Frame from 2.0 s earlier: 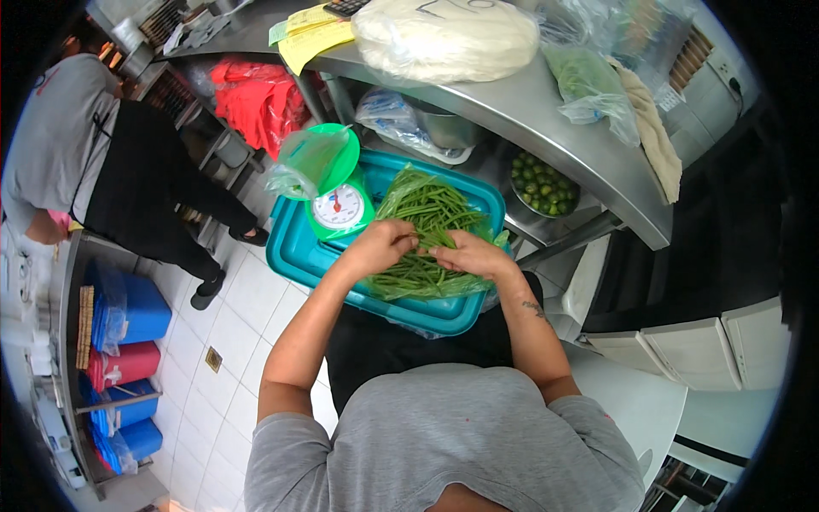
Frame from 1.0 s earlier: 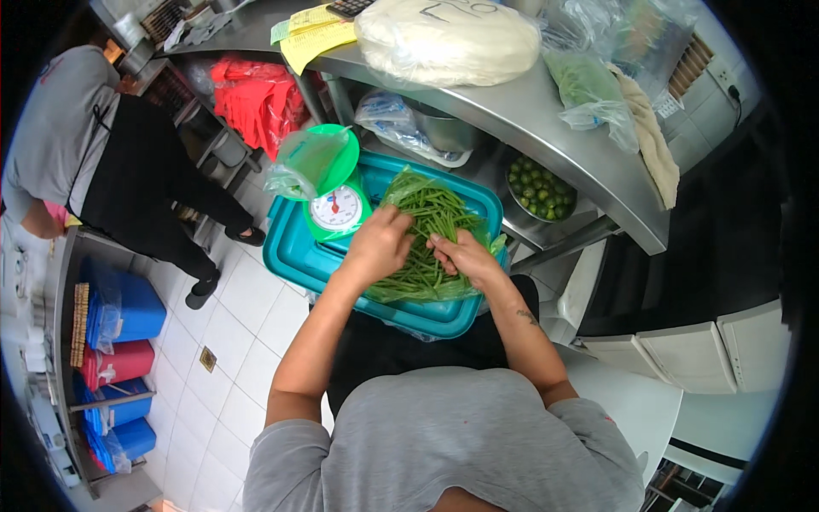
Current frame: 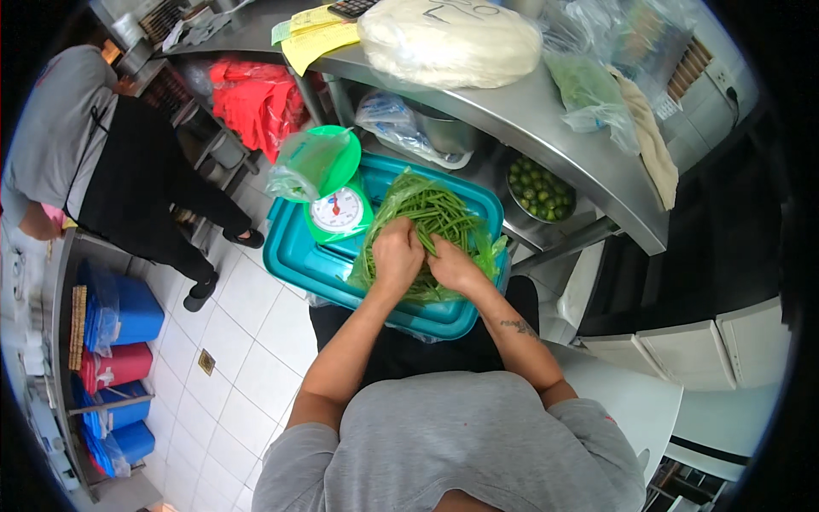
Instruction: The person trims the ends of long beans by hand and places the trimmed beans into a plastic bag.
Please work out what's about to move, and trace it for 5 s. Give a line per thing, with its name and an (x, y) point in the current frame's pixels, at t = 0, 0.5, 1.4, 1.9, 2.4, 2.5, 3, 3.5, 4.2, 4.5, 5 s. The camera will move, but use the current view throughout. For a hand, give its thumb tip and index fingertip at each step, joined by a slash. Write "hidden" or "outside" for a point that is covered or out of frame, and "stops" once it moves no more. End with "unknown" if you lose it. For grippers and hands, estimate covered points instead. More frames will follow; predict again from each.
bunch of green beans: (430, 243) (439, 241) (442, 237) (432, 242) (433, 240) (433, 241) (431, 242) (430, 240) (383, 229) (415, 242) (444, 250)
left hand: (410, 225)/(409, 226) (417, 224)/(409, 232) (412, 234)/(410, 236) (407, 231)/(403, 225) (415, 233)/(409, 235) (423, 245)/(421, 249) (408, 229)/(406, 223) (397, 222)/(387, 225) (368, 199)/(367, 204) (408, 227)/(403, 225) (411, 237)/(414, 227)
right hand: (422, 245)/(425, 238) (445, 249)/(446, 236) (448, 244)/(450, 225) (437, 252)/(439, 236) (437, 247)/(439, 232) (438, 246)/(439, 232) (434, 246)/(427, 233) (412, 253)/(415, 239) (443, 245)/(449, 228) (430, 219)/(399, 224) (434, 235)/(426, 246)

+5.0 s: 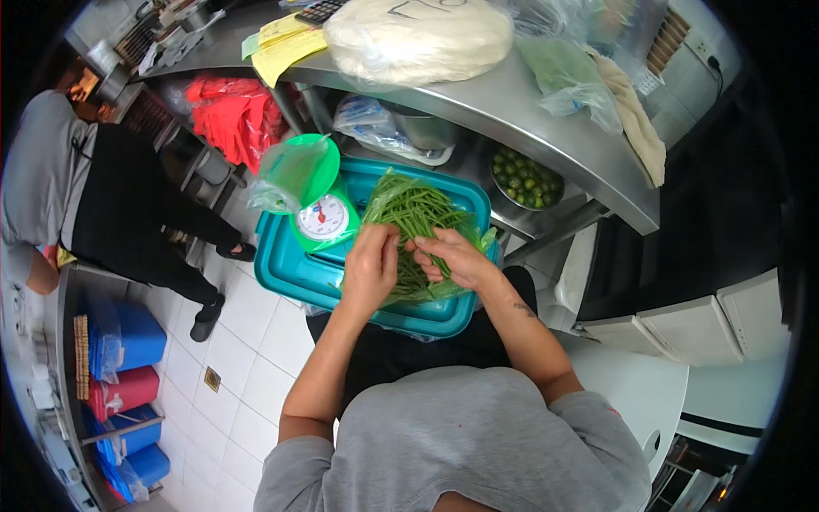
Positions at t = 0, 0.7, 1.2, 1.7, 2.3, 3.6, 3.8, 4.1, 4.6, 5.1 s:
left hand: (397, 239)/(398, 229) (409, 236)/(409, 228) (410, 237)/(407, 239) (416, 242)/(410, 229) (417, 232)/(410, 239) (401, 225)/(395, 225) (396, 229)/(399, 231) (405, 228)/(402, 219) (387, 220)/(385, 222) (406, 237)/(405, 241)
right hand: (420, 234)/(413, 246) (420, 248)/(419, 248) (421, 253)/(426, 243) (427, 246)/(427, 247) (423, 249)/(428, 234) (421, 254)/(426, 235) (429, 249)/(431, 233) (427, 248)/(424, 242) (429, 250)/(423, 247) (428, 248)/(436, 227)

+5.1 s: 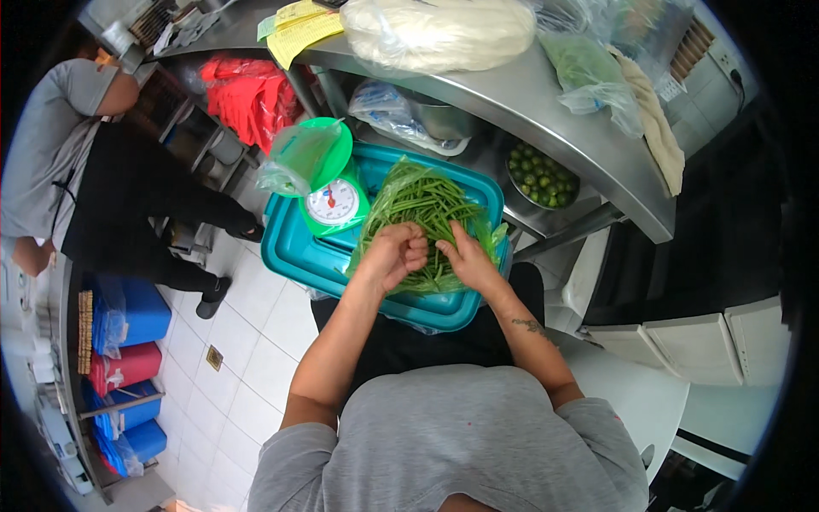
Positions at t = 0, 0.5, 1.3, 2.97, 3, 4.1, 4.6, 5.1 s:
bunch of green beans: (445, 238) (438, 236) (446, 266) (458, 234) (459, 235) (488, 244) (469, 244) (468, 245)
left hand: (415, 226)/(414, 230) (409, 229)/(405, 225) (425, 253)/(425, 247) (426, 219)/(422, 224) (432, 224)/(429, 232) (421, 227)/(421, 223) (398, 219)/(402, 222) (436, 239)/(433, 237)
right hand: (438, 239)/(447, 218) (430, 241)/(438, 221) (447, 274)/(452, 262) (442, 236)/(437, 233) (443, 237)/(438, 235) (470, 228)/(461, 230) (446, 230)/(434, 232) (448, 252)/(444, 257)

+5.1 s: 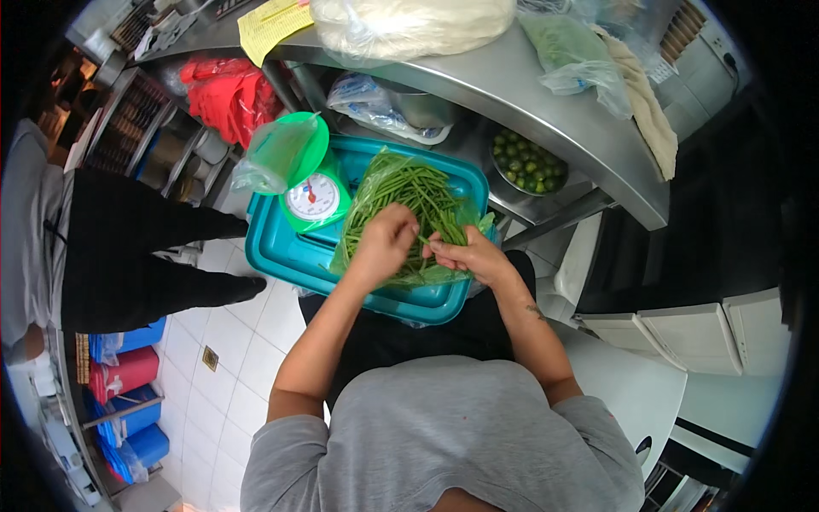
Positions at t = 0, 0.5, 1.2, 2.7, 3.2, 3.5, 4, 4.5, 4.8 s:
bunch of green beans: (452, 236) (466, 215) (442, 213) (455, 220) (427, 198) (427, 202) (425, 199) (421, 195) (428, 196)
left hand: (419, 230)/(415, 228) (404, 204)/(417, 188) (378, 189)/(381, 193) (393, 212)/(390, 204) (402, 208)/(399, 208) (405, 209)/(403, 200) (392, 204)/(390, 202) (387, 195)/(388, 185) (396, 201)/(390, 189)
right hand: (432, 244)/(428, 248) (444, 214)/(442, 213) (419, 208)/(417, 209) (432, 213)/(427, 210) (406, 193)/(403, 188) (410, 195)/(407, 193) (406, 200)/(405, 200) (400, 205)/(401, 196) (408, 195)/(410, 190)

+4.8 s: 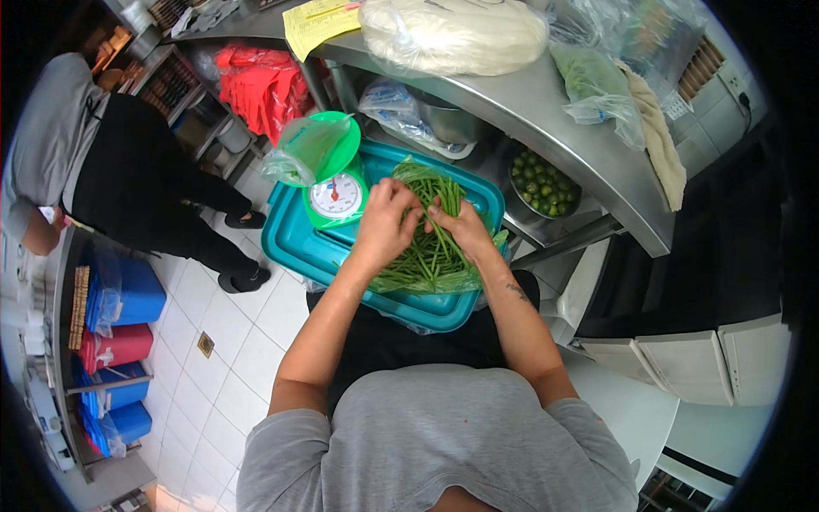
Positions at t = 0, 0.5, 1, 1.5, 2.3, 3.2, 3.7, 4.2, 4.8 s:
bunch of green beans: (447, 207) (435, 205) (433, 200) (436, 214) (452, 210) (466, 215) (478, 209) (488, 209) (486, 205)
left hand: (416, 209)/(412, 196) (417, 213)/(414, 207) (417, 209)/(416, 210) (403, 203)/(401, 202) (415, 210)/(422, 195) (423, 187)/(420, 198) (436, 215)/(436, 216) (450, 227)/(444, 230) (440, 226)/(441, 231)
right hand: (428, 205)/(429, 200) (417, 203)/(419, 199) (417, 197)/(419, 194) (417, 221)/(416, 216) (440, 217)/(441, 212) (450, 211)/(441, 216) (464, 200)/(454, 204) (483, 192)/(469, 193) (487, 185)/(474, 184)

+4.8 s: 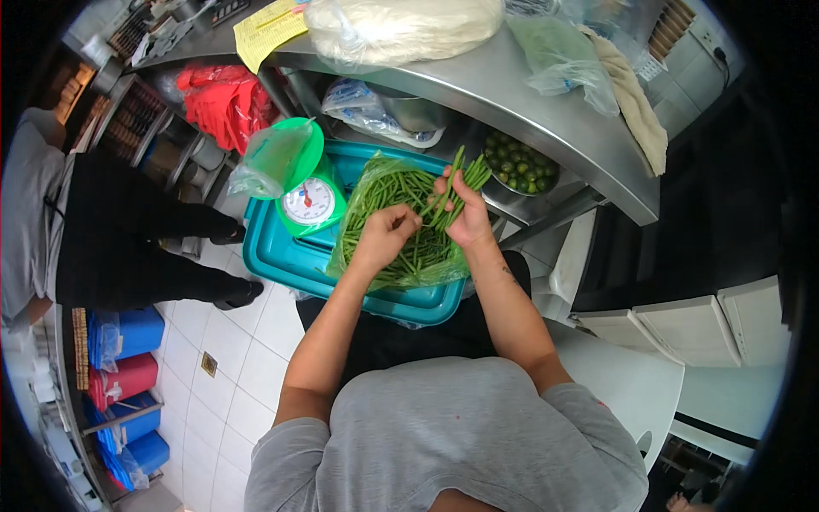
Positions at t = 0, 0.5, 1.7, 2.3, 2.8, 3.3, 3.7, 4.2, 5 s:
bunch of green beans: (461, 191) (458, 188) (434, 211) (437, 205) (448, 198) (434, 195) stops
left hand: (417, 217)/(419, 223) (409, 200)/(403, 197) (398, 209)/(390, 213) (407, 209)/(406, 215) (428, 225)/(422, 228) (403, 188)/(396, 179) (404, 206)/(396, 204) (400, 196)/(395, 200) (408, 204)/(404, 196)
right hand: (459, 170)/(446, 171) (452, 163)/(441, 164) (411, 215)/(411, 211) (419, 202)/(415, 199) (425, 198)/(425, 195) (420, 208)/(422, 207) (421, 211)/(421, 206) (412, 212)/(413, 211) (423, 211)/(426, 211)

